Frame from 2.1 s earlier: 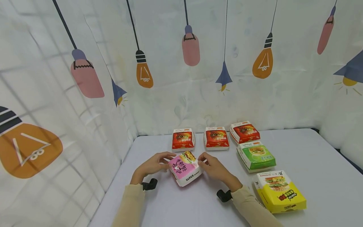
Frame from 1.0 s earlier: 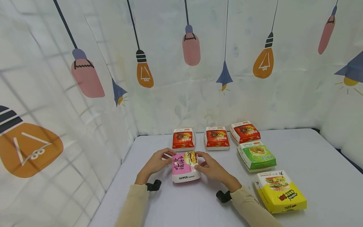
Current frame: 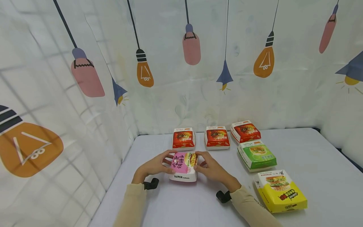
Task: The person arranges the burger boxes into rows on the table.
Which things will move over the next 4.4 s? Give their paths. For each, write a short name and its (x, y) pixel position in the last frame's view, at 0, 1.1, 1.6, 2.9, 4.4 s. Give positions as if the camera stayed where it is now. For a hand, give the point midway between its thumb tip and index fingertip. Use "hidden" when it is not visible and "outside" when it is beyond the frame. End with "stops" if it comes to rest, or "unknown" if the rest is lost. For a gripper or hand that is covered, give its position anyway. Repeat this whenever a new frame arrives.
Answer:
left hand: (170, 163) (166, 159) (167, 158) (168, 160) (168, 139)
right hand: (189, 160) (189, 164) (187, 164) (184, 166) (184, 142)

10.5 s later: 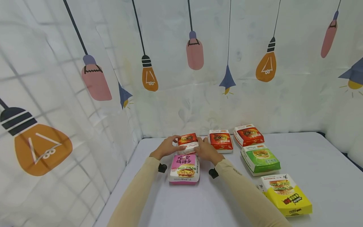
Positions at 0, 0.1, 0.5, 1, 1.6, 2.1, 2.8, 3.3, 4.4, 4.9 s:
left hand: (177, 144) (177, 143) (176, 143) (176, 142) (175, 142) (178, 132) (204, 136) (208, 141) (207, 145) (207, 145)
right hand: (190, 144) (190, 144) (190, 143) (190, 144) (190, 144) (195, 143) (221, 139) (222, 141) (224, 143) (224, 144)

